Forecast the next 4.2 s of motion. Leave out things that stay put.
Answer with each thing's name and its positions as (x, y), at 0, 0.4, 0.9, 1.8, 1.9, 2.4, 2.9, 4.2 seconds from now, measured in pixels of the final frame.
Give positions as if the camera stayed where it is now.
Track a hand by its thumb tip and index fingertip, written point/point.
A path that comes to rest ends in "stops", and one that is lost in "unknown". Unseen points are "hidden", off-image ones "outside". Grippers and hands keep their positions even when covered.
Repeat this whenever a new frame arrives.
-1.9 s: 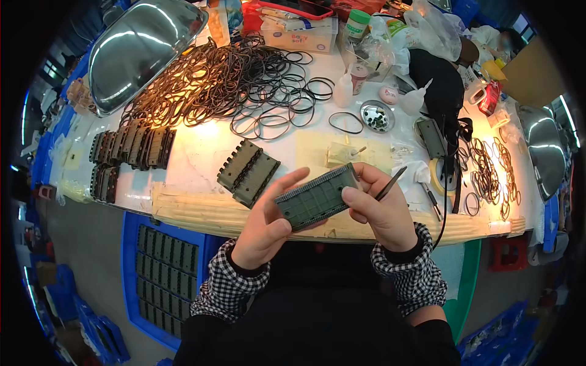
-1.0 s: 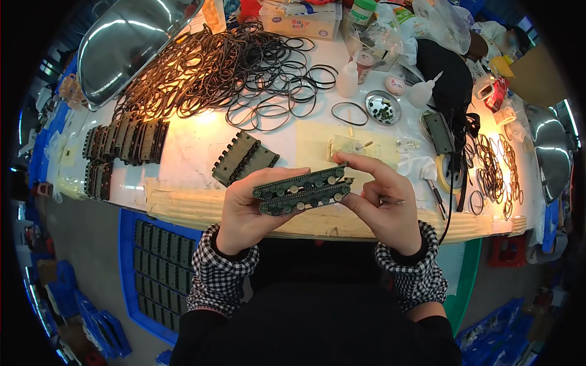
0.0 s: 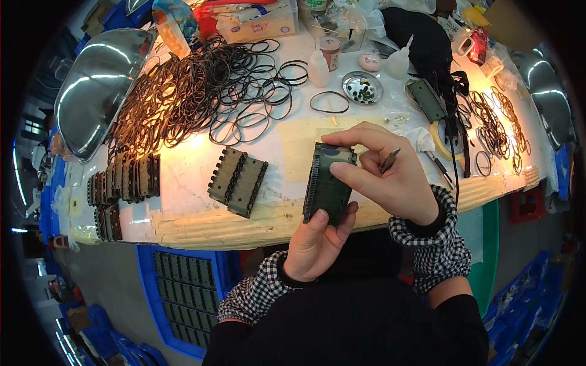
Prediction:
green toy tank chassis with tracks: (329, 183) (327, 184) (326, 185) (310, 183) (299, 179) (287, 172) (319, 191) (341, 202)
metal tweezers: (388, 162) (385, 166) (391, 161) (394, 158) (392, 144) (365, 194) hidden hidden
right hand: (340, 171)/(329, 144) (337, 164)/(327, 145) (351, 141)/(327, 147) (377, 136)/(351, 133) (380, 152)/(373, 150) (376, 195)/(363, 183) (349, 205)/(341, 171) (366, 234)/(336, 197)

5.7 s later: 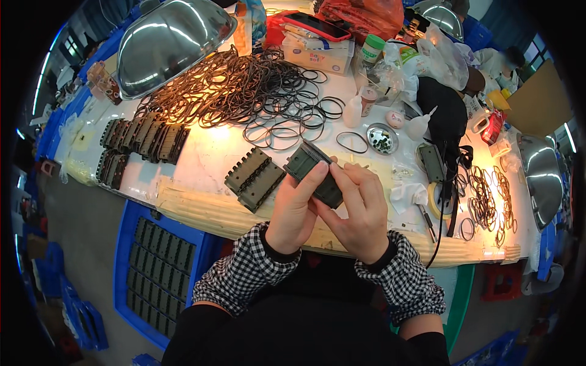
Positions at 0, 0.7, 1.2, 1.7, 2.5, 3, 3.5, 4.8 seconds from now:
green toy tank chassis with tracks: (316, 174) (321, 171) (311, 187) (318, 195) (314, 227) (328, 228) (328, 222) (339, 213)
thin glue applicator needle: (363, 168) (363, 168) (363, 168) (363, 168) (363, 168) (363, 168) (363, 168) (356, 186)
left hand: (319, 165)/(326, 158) (334, 180)/(321, 156) (311, 199)/(315, 176) (314, 208)/(320, 184) (312, 237)/(336, 208) (287, 180)/(339, 197) (322, 231)/(327, 206) (336, 225)/(342, 199)
right hand: (322, 199)/(337, 164) (327, 201)/(348, 167) (329, 215)/(342, 177) (327, 210)/(338, 175) (335, 248)/(332, 185) (358, 234)/(350, 208) (349, 237)/(349, 205) (366, 185)/(363, 182)

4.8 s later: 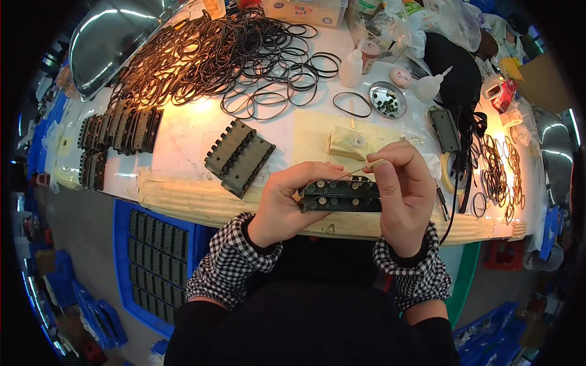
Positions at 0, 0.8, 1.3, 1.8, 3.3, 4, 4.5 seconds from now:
green toy tank chassis with tracks: (341, 195) (339, 193) (338, 190) (329, 183) (323, 179) (320, 177) (318, 174)
thin glue applicator needle: (363, 168) (359, 167) (358, 170) (379, 137) (387, 143) (375, 135) (377, 148)
left hand: (337, 208)/(343, 177) (334, 205)/(343, 170) (333, 201)/(340, 171) (323, 195)/(326, 167) (319, 191)/(317, 161) (316, 189)/(316, 159) (313, 184)/(312, 156)
right hand: (374, 165)/(370, 160) (375, 163)/(372, 157) (382, 163)/(374, 159) (395, 139)/(394, 135) (399, 144)/(402, 142) (388, 133)/(390, 132) (396, 145)/(390, 142)

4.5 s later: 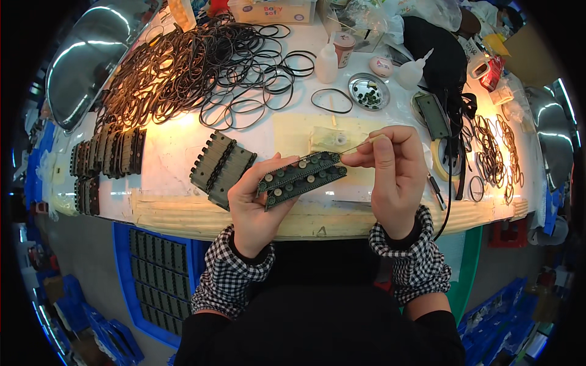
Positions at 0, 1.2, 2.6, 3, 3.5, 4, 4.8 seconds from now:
green toy tank chassis with tracks: (301, 178) (291, 170) (293, 171) stops
thin glue applicator needle: (357, 146) (360, 144) (353, 135) (343, 150) (333, 152) (363, 129) (317, 162)
left hand: (298, 189)/(292, 161) (292, 185)/(281, 155) (294, 186)/(283, 155) (295, 185)/(284, 155) (297, 185)/(286, 156) (296, 186)/(284, 155) (299, 183)/(290, 155)
right hand: (378, 140)/(372, 138) (378, 135)/(371, 134) (369, 130)/(372, 131) (358, 144)/(354, 143) (347, 149)/(343, 150) (376, 127)/(381, 128) (323, 161)/(328, 158)

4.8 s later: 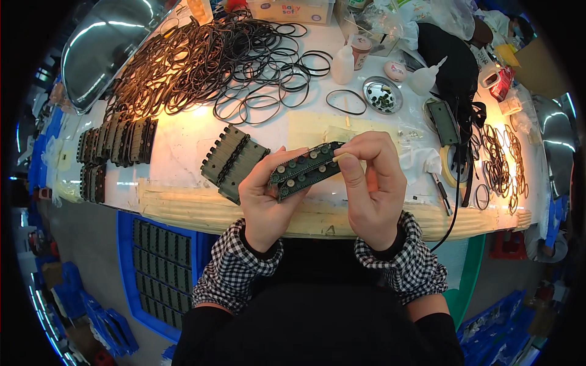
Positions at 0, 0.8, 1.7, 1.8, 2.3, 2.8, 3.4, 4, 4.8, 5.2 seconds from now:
green toy tank chassis with tracks: (309, 170) (310, 169) (309, 171) (310, 171) (309, 172) (303, 201) (335, 166) (283, 169) (304, 176) (307, 177)
thin glue applicator needle: (332, 160) (373, 134) (329, 164) (358, 153) (364, 134) (363, 134) (363, 134) (363, 134) (390, 148) (373, 152)
left hand: (312, 180)/(305, 151) (309, 181)/(300, 151) (312, 182)/(306, 153) (309, 181)/(304, 153) (304, 183)/(297, 156) (304, 199)/(309, 168) (316, 214)/(308, 160) (266, 188)/(255, 160) (291, 193)/(287, 161) unknown
right hand: (339, 159)/(343, 157) (385, 136)/(390, 133) (335, 164)/(338, 159) (363, 151)/(366, 147) (371, 140)/(379, 126) (333, 191)/(315, 146) (315, 202)/(333, 147) (339, 212)/(358, 154) (404, 144)/(410, 143) (398, 144)/(386, 146)

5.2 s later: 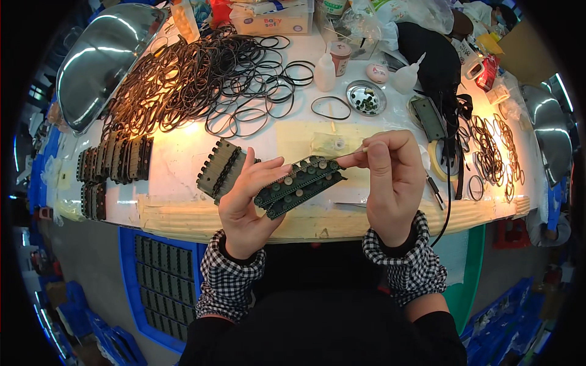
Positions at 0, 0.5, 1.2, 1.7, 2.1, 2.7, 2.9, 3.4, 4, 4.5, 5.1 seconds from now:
green toy tank chassis with tracks: (296, 183) (300, 184) (303, 185) (301, 186) (302, 188) (306, 190) (306, 189) (308, 192) stops
thin glue applicator needle: (353, 153) (350, 153) (335, 156) (361, 137) (360, 140) (336, 158) (345, 152) (355, 144) (322, 167) (344, 142) (313, 171)
right hand: (377, 143)/(366, 147) (370, 144)/(362, 146) (346, 148)/(345, 150) (382, 131)/(381, 133) (370, 137)/(374, 140) (349, 151)/(348, 151) (361, 144)/(357, 145) (364, 139)/(372, 141) (328, 160)/(331, 162) (357, 135)/(364, 134) (319, 165)/(324, 165)

